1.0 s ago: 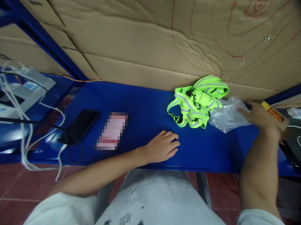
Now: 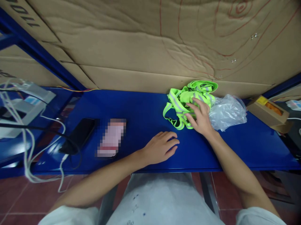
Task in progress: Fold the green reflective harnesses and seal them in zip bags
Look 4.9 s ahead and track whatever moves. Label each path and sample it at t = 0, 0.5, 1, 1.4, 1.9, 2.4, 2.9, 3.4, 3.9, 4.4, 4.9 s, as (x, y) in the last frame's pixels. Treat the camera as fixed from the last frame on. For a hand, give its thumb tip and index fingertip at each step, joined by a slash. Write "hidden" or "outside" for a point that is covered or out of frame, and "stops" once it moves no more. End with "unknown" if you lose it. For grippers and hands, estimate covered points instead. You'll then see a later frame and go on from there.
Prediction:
green reflective harness: (203, 87) (200, 87) (184, 118) (155, 134) (162, 145) (161, 139) (167, 146) (169, 140) (167, 141) (169, 143) (169, 142)
left hand: (176, 146)/(179, 143) (177, 151)/(178, 149) (171, 139)/(159, 116) (158, 141)/(149, 127) (152, 137)/(154, 138) (155, 146)/(165, 132) (163, 151)/(163, 134) (165, 152)/(169, 136) (166, 152)/(167, 135) (164, 154)/(166, 138) (160, 152)/(166, 137)
right hand: (187, 113)/(187, 103) (203, 91)/(205, 80) (191, 116)/(191, 107) (167, 143)/(165, 126) (177, 158)/(163, 157) (169, 164)/(165, 156) (182, 162)/(180, 156) (168, 170)/(161, 158) (173, 149)/(173, 137) (201, 146)/(206, 136) (205, 160)/(201, 148)

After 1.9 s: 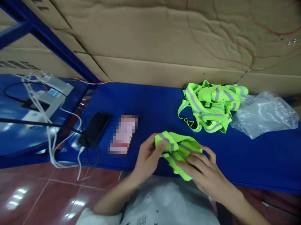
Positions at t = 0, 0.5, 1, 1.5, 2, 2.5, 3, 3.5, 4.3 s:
green reflective harness: (179, 153) (178, 147) (182, 153) (185, 147) (183, 147) (185, 149) (186, 148) (184, 150) (183, 152)
left hand: (166, 141)/(167, 141) (168, 149)/(182, 137) (176, 154)/(177, 136) (178, 156)/(184, 139) (179, 156)/(181, 138) (177, 158)/(180, 140) (173, 155)/(180, 140) (177, 162)/(185, 148) (172, 162)/(177, 149)
right hand: (193, 167)/(176, 163) (184, 174)/(180, 164) (198, 172)/(197, 165) (182, 179)/(175, 165) (188, 155)/(188, 141) (222, 155)/(229, 144) (229, 174)/(226, 162) (219, 149)/(225, 133) (244, 155)/(252, 146)

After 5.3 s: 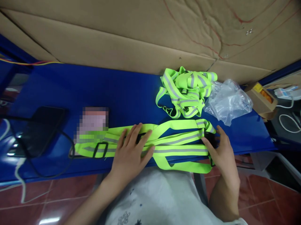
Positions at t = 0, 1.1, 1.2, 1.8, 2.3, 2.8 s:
green reflective harness: (158, 142) (148, 145) (148, 145) (144, 145) (147, 145) (143, 147)
left hand: (152, 147)/(151, 132) (183, 157)/(200, 149) (182, 154)/(198, 145) (181, 147)/(177, 137) (186, 163)/(182, 150) (184, 163)/(180, 155)
right hand: (203, 138)/(216, 125) (191, 159)/(195, 129) (193, 160)/(198, 130) (186, 144)/(189, 140) (191, 156)/(189, 150) (193, 158)/(184, 155)

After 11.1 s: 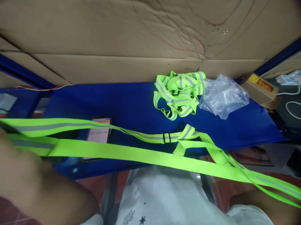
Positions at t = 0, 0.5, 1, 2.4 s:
green reflective harness: hidden hidden (189, 138) (170, 138)

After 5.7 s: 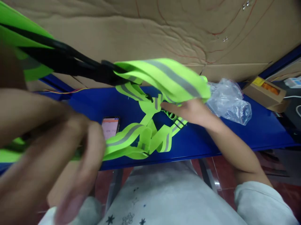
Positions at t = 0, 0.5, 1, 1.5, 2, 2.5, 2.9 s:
green reflective harness: hidden (127, 127) (148, 141) (147, 145) (150, 140) (155, 143) (151, 139)

